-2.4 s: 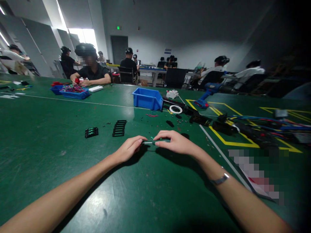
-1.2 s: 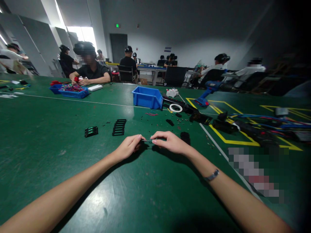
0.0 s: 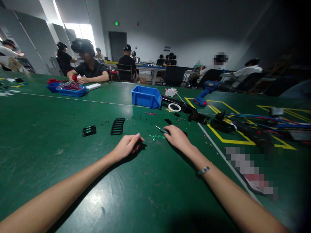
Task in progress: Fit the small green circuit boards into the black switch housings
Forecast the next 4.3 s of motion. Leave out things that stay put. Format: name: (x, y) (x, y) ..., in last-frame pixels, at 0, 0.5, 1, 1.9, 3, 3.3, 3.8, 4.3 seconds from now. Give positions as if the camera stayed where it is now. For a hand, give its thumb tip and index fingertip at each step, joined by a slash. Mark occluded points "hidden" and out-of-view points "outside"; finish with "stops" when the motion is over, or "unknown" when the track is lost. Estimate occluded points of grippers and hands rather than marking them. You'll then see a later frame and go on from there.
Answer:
black switch housing: (139, 141) (140, 139) (141, 138) (140, 142) (140, 142) (140, 141) (139, 136) (140, 135)
left hand: (140, 135)/(145, 143) (142, 132)/(141, 148) (142, 133)/(138, 144) (143, 142)/(147, 142) (143, 143)/(147, 143) (142, 141)/(146, 142) (142, 137)/(142, 137) (141, 134)/(145, 136)
right hand: (166, 133)/(163, 130) (142, 137)/(141, 136) (143, 137)/(141, 137) (148, 134)/(147, 131) (147, 135)/(146, 133) (147, 135)/(146, 133) (149, 134)/(147, 133) (149, 133)/(147, 132)

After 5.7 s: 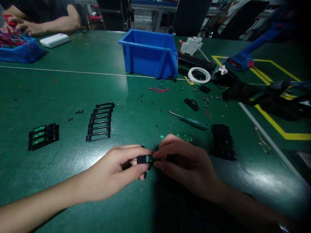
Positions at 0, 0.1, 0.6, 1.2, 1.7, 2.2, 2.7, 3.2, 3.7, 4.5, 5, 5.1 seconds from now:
left hand: (149, 166)/(151, 172) (148, 166)/(152, 171) (149, 167)/(152, 172) (149, 168)/(159, 159) (149, 167)/(158, 157) (150, 168)/(158, 160) (149, 168)/(157, 158) (149, 163)/(159, 161) (144, 159)/(158, 153) (149, 167)/(155, 143) (151, 173)/(153, 152) (151, 174)/(155, 154)
right hand: (157, 164)/(154, 160) (157, 164)/(155, 160) (156, 164)/(153, 160) (155, 165)/(152, 160) (157, 166)/(153, 161) (156, 167)/(153, 161) (155, 169)/(153, 161) (155, 170)/(153, 163) (158, 163)/(160, 158) (153, 165)/(156, 153) (155, 173)/(155, 159) (155, 174)/(156, 160)

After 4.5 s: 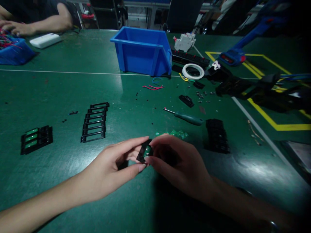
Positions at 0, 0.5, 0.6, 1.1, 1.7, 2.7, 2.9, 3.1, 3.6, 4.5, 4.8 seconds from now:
black switch housing: (144, 152) (146, 157) (146, 158) (146, 159) (147, 163) (147, 162) (147, 162) (148, 164) (148, 163) stops
small green circuit board: (147, 151) (148, 158) (148, 158) (149, 161) (150, 163) (149, 163) (149, 164) (150, 165) (150, 163) stops
left hand: (144, 164)/(149, 140) (146, 169)/(148, 149) (147, 171)/(150, 150) (147, 171)/(151, 153) (145, 173)/(149, 159) (147, 173)/(150, 155) (147, 174)/(150, 154) (147, 175)/(152, 155) (145, 175)/(152, 152) stops
right hand: (148, 161)/(150, 149) (149, 169)/(149, 156) (150, 170)/(150, 156) (147, 169)/(152, 162) (150, 169)/(154, 167) (151, 158)/(154, 165) (150, 158)/(154, 162) (150, 160)/(155, 163) (151, 161)/(154, 160) (152, 155)/(153, 161) (153, 155)/(154, 160)

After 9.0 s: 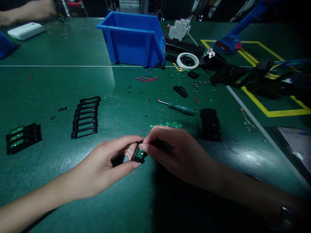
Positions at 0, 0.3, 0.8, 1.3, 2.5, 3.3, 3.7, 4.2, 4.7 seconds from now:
black switch housing: (139, 153) (137, 155) (135, 158) (133, 162) (137, 154) (139, 157) (138, 154) stops
small green circuit board: (140, 154) (138, 156) (135, 160) (133, 164) (139, 155) (142, 160) (140, 156) stops
left hand: (136, 164)/(145, 140) (137, 166)/(145, 142) (135, 157)/(149, 149) (133, 160)/(148, 157) (137, 163)/(144, 141) stops
right hand: (144, 147)/(147, 151) (145, 148)/(146, 154) (140, 155)/(145, 162) (139, 161)/(146, 168) (141, 149)/(142, 152) (143, 157)/(144, 159) (141, 153)/(144, 157) (141, 150)/(146, 154) (140, 151)/(144, 154)

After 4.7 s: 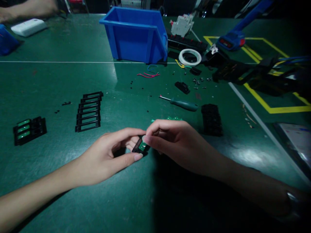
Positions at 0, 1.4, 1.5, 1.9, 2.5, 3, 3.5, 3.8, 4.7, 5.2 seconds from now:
left hand: (140, 156)/(146, 136) (141, 154)/(147, 134) (140, 155)/(147, 134) (140, 155)/(146, 134) (140, 154)/(147, 134) (141, 155)/(146, 135) (140, 156)/(146, 136) (138, 151)/(146, 137) (140, 146)/(148, 139) (138, 148)/(149, 141)
right hand: (143, 141)/(147, 145) (149, 141)/(150, 144) (149, 141)/(149, 144) (150, 142)/(149, 144) (149, 141)/(150, 144) (149, 142)/(150, 144) (150, 142)/(150, 145) (148, 145)/(149, 148) (147, 146)/(147, 150) (146, 148)/(147, 151)

